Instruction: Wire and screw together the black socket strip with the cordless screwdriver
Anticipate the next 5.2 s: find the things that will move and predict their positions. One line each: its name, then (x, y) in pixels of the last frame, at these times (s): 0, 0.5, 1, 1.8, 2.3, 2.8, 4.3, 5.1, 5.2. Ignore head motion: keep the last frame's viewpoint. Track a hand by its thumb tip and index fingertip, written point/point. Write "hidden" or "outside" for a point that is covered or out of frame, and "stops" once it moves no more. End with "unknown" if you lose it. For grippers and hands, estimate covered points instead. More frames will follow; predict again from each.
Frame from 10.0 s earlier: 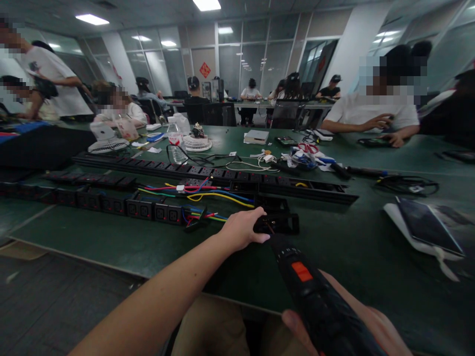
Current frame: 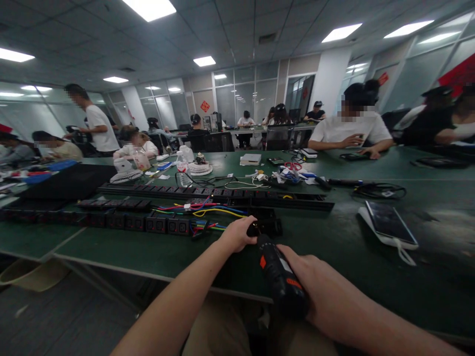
right hand: (294, 295)/(274, 257) (292, 302)/(278, 270) (295, 298)/(279, 266) (292, 297)/(279, 268) (295, 293)/(278, 262) (294, 296)/(278, 267) (292, 297)/(276, 262) stops

